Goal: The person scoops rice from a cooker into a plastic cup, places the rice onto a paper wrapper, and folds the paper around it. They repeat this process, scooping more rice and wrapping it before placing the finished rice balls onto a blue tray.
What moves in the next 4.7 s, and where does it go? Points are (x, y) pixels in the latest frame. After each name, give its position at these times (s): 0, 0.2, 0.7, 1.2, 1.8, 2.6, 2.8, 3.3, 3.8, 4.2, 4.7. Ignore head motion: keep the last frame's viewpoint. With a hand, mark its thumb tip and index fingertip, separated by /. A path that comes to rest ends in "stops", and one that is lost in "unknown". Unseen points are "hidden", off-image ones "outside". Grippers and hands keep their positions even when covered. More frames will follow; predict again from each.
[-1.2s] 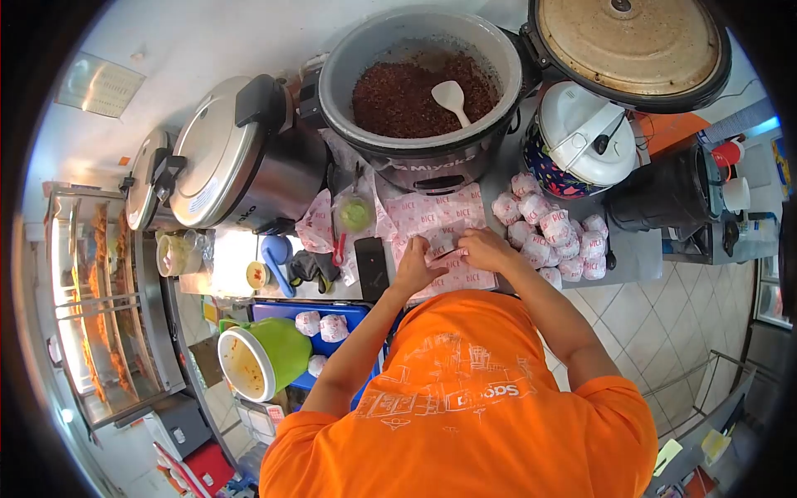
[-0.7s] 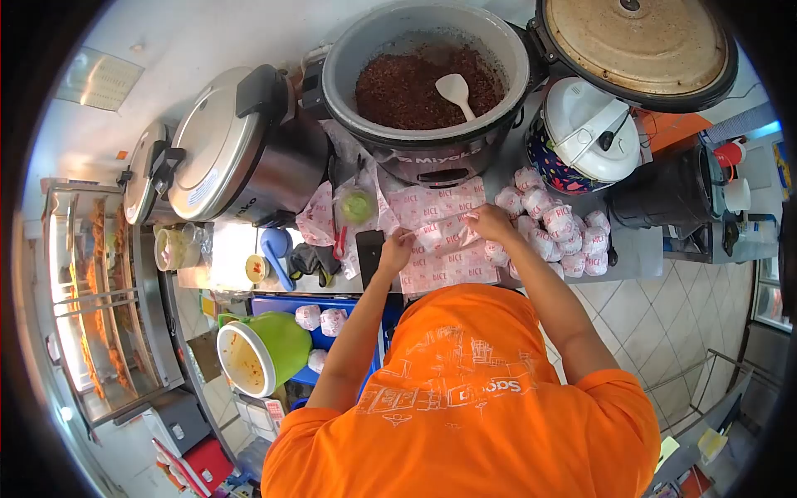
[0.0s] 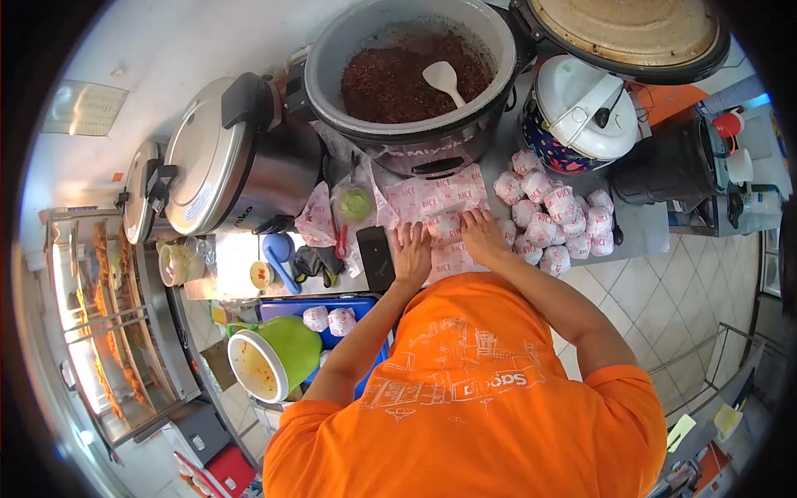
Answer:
rice ball in pink-printed paper wrapper: (446, 228) (444, 222) (445, 222) (431, 230) (407, 258) (362, 321) (356, 339) stops
green plastic-lined cup: (354, 204) (354, 204) (354, 204) (354, 204) (354, 204) (354, 204) (354, 204) (348, 208) (368, 288) (401, 269) (399, 267)
white rice paddle: (443, 81) (443, 81) (443, 81) (443, 81) (443, 81) (443, 81) (443, 81) (443, 81) (443, 81) (443, 79) (424, 30)
left hand: (430, 247)/(426, 235) (425, 241)/(426, 234) (426, 231)/(426, 227) (399, 213)/(421, 222) (376, 251)/(395, 261) (346, 325)/(362, 312) (362, 338)/(360, 334) (362, 350)/(372, 354) (338, 274)/(359, 247) (387, 241)/(400, 234) (399, 254)/(397, 238)
right hand: (468, 232)/(468, 226) (469, 228)/(468, 226) (462, 216)/(457, 209) (440, 222)/(435, 215) (394, 231)/(390, 239) (341, 312)/(348, 309) (347, 331)/(346, 325) (350, 221)/(338, 194) (347, 239)/(336, 220) (458, 96)/(463, 96) (443, 41)/(444, 37)

